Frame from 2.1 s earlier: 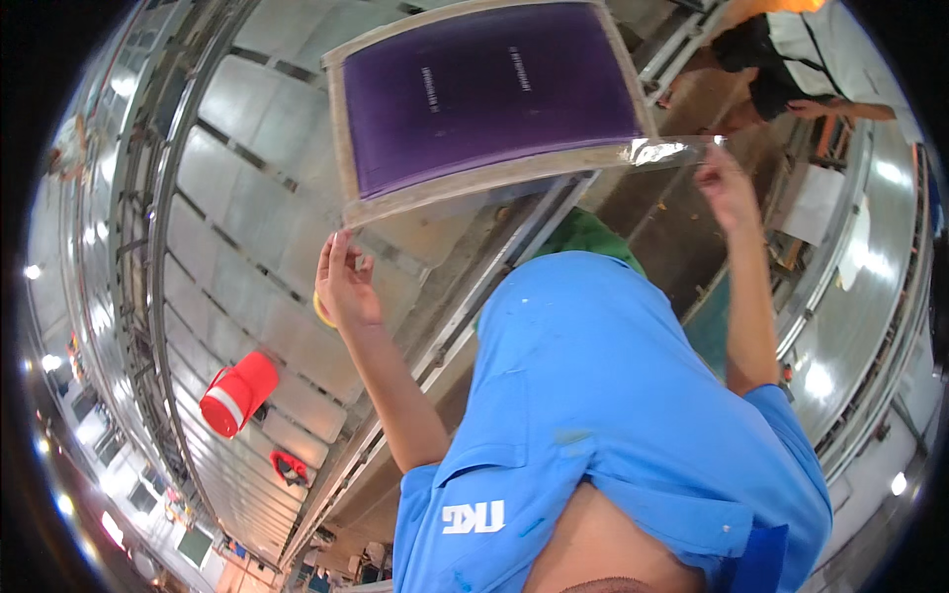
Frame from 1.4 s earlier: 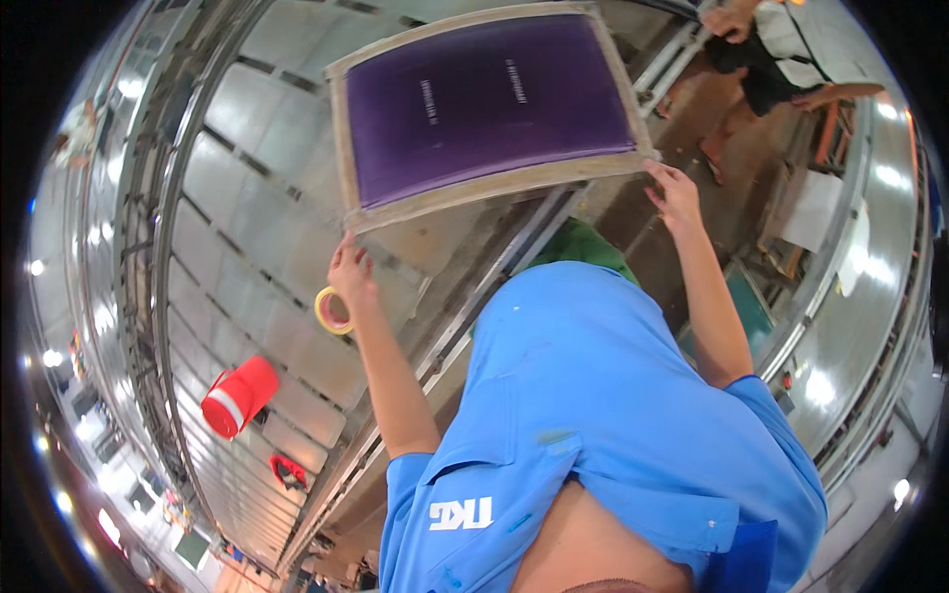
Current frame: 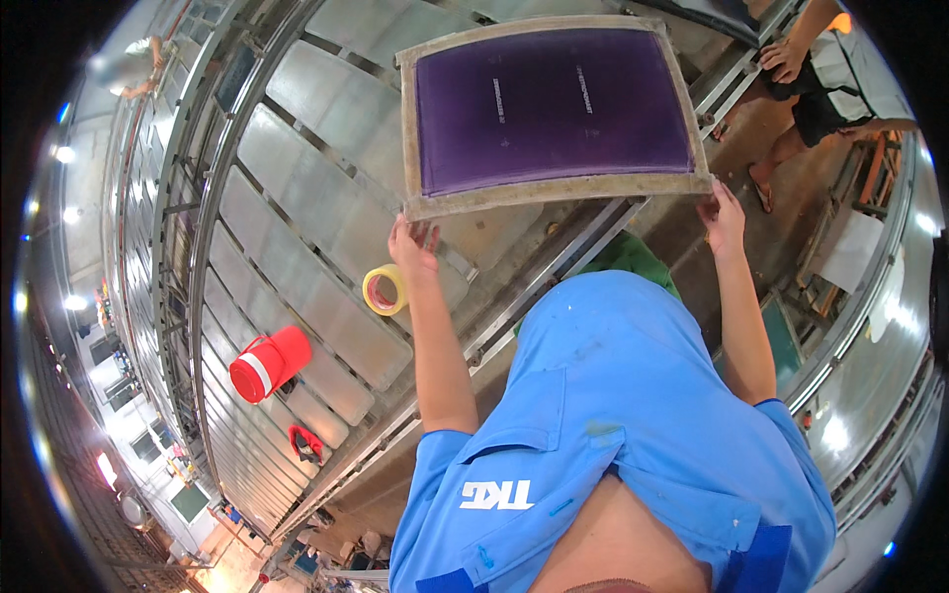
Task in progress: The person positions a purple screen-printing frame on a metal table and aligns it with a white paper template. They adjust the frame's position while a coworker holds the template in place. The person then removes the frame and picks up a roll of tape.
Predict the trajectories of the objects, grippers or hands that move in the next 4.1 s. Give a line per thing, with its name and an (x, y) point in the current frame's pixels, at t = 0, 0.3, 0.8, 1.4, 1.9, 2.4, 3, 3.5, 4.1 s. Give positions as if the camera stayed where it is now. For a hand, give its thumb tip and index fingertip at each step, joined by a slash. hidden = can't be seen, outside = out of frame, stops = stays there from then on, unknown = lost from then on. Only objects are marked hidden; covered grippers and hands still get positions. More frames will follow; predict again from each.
purple screen-printing frame: (552, 108) (552, 108) (552, 108) (552, 108) (552, 108) (546, 109) (541, 102) (508, 76) outside
left hand: (401, 215)/(402, 217) (542, 170)/(525, 132) (480, 206)/(451, 161) (566, 210)/(557, 156) (482, 212)/(452, 157) (439, 230)/(407, 181) (457, 205)/(483, 205) (397, 166)/(425, 156) (172, 242)/(194, 168)
right hand: (717, 182)/(718, 182) (588, 154)/(591, 115) (673, 172)/(693, 130) (601, 205)/(583, 151) (685, 204)/(670, 149) (679, 207)/(670, 146) (679, 139)/(689, 141) (672, 160)/(669, 164) (622, 120)/(608, 106)

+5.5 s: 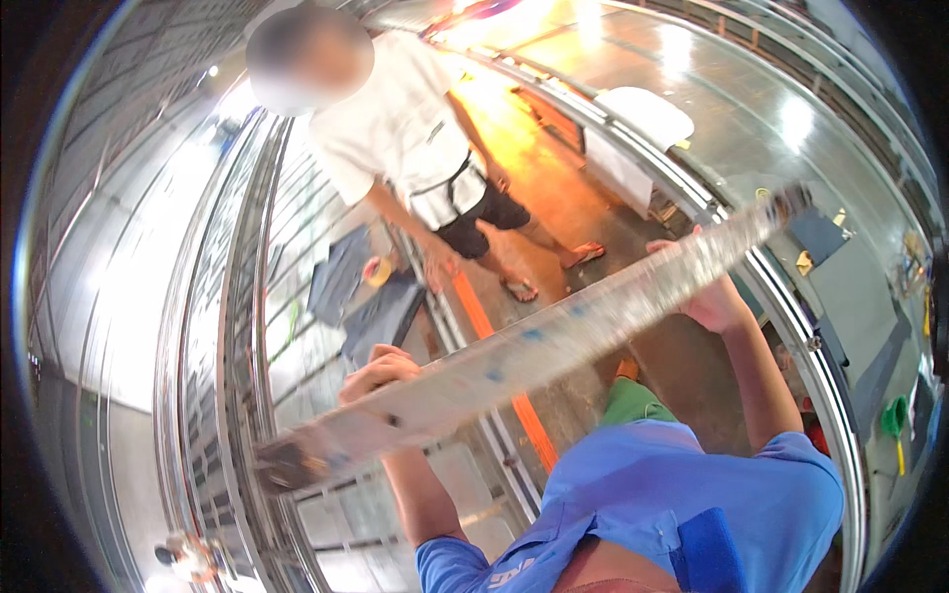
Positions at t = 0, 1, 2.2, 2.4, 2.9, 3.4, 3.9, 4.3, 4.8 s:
purple screen-printing frame: (541, 344) (686, 122) (733, 44) (728, 36) (729, 77) (737, 153) (717, 140) (696, 116) (668, 126)
left hand: (332, 438)/(366, 365) (582, 136)/(606, 144) (668, 77)/(666, 71) (665, 73)/(663, 67) (664, 91)/(664, 89) (671, 155)/(667, 154) (650, 140)/(648, 137) (630, 118)/(629, 113) (609, 129)/(608, 114)
right hand: (702, 228)/(646, 259) (791, 145)/(779, 128) (798, 126)/(811, 120) (792, 117)/(805, 110) (791, 146)/(804, 145) (796, 207)/(797, 227) (767, 188)/(778, 208) (737, 154)/(751, 168) (698, 164)/(720, 169)

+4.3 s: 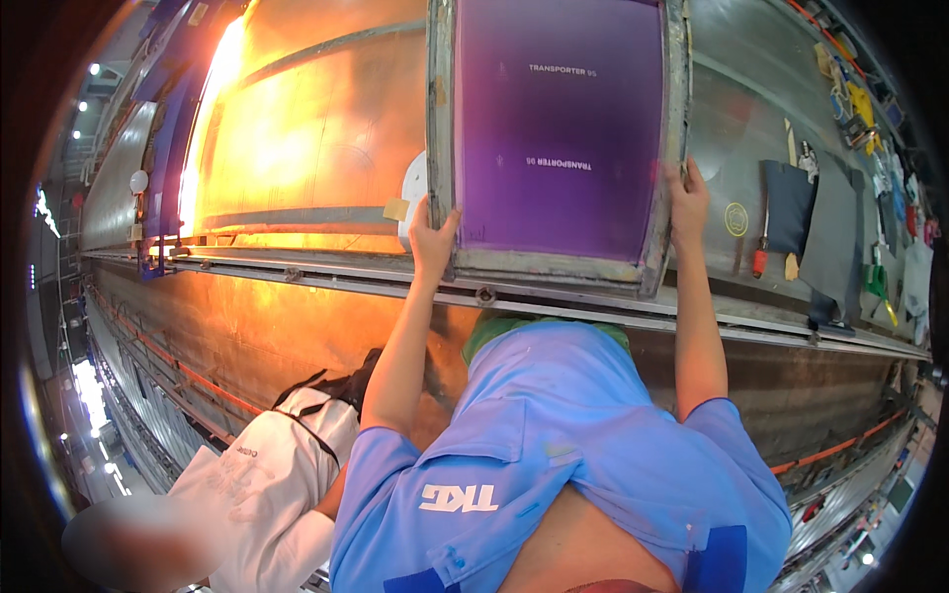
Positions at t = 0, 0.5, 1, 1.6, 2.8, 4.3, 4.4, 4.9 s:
purple screen-printing frame: (560, 126) (507, 150) (512, 156) (511, 176) (568, 171) (487, 183) (488, 178) (415, 114)
left hand: (458, 205)/(442, 190) (424, 217)/(403, 195) (433, 223)/(410, 196) (428, 235)/(409, 209) (472, 257)/(445, 223) (413, 245)/(391, 225) (413, 244)/(393, 227) (322, 113)/(299, 72)
right hand: (665, 161)/(675, 149) (589, 180)/(618, 162) (592, 193)/(625, 173) (596, 205)/(625, 186) (675, 225)/(702, 213) (572, 214)/(601, 195) (571, 217)/(600, 199) (593, 65)/outside

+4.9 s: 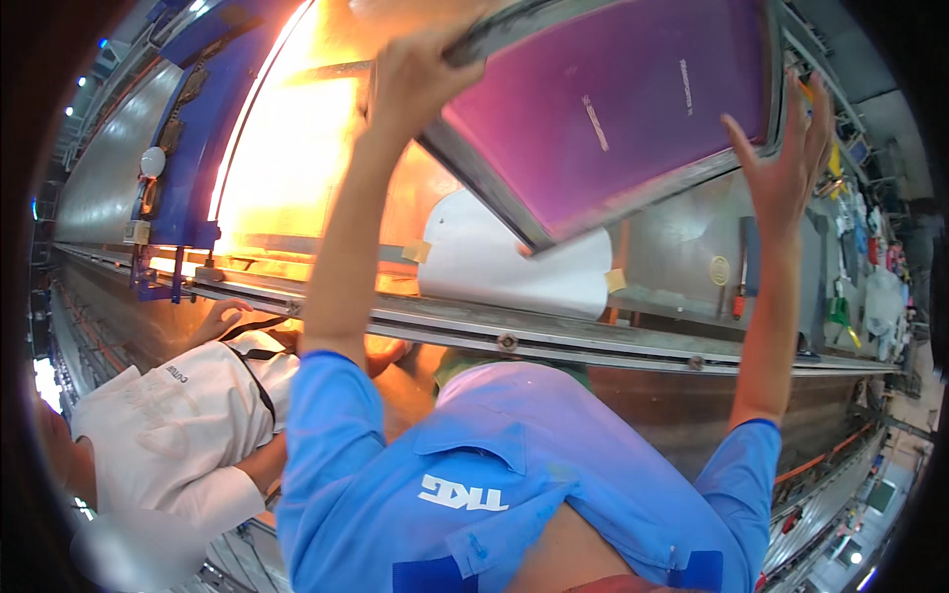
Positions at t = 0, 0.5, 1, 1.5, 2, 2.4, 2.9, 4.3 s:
purple screen-printing frame: (615, 104) (630, 129) (544, 197) (531, 226) stops
left hand: (486, 69)/(473, 22) (522, 42)/outside (469, 225)/(447, 207) (462, 254)/(438, 230) (459, 256)/(439, 237) (458, 259)/(437, 238) stops
right hand: (737, 118)/(793, 81) (753, 163)/(779, 159) (609, 241)/(631, 233) (593, 271)/(617, 259) stops

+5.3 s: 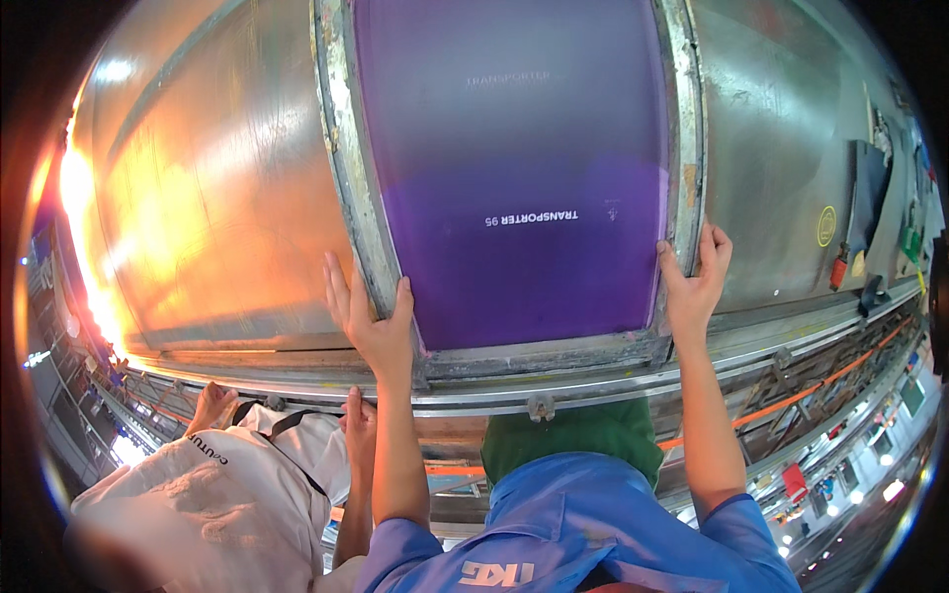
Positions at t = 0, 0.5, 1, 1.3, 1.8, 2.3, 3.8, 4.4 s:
purple screen-printing frame: (519, 163) (521, 178) (525, 190) (523, 206) (527, 207) (523, 191) (509, 230) (493, 170)
left hand: (401, 282)/(362, 257) (404, 282)/(363, 256) (407, 328)/(374, 300) outside/(524, 590) (526, 463)/(519, 437) (595, 520)/(608, 501) (566, 255)/(550, 185) (380, 278)/(328, 268)
right hand: (664, 247)/(698, 215) (666, 242)/(701, 212) (663, 238)/(697, 207) (666, 235)/(701, 205) (665, 235)/(696, 205) (663, 239)/(696, 208) (634, 197)/(669, 167) (612, 207)/(647, 170)

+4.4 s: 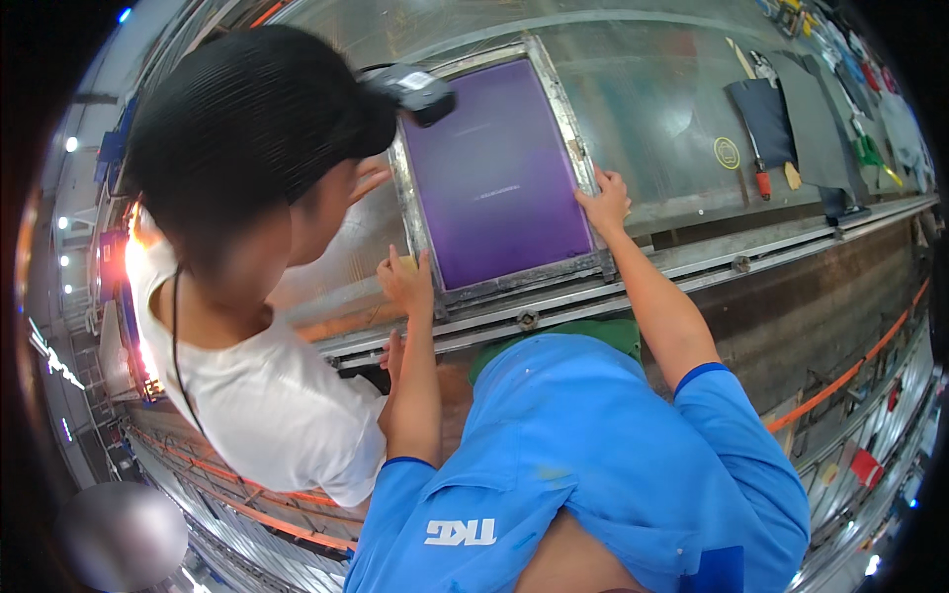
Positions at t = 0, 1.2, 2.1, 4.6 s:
purple screen-printing frame: (492, 175) (545, 235) (515, 220) (431, 20)
left hand: (427, 252)/(392, 246) (437, 279)/(412, 273) (432, 279)/(408, 274) (370, 147)/(333, 141)
right hand: (574, 192)/(591, 163) (575, 206)/(591, 176) (580, 205)/(597, 178) (570, 31)/(594, 1)

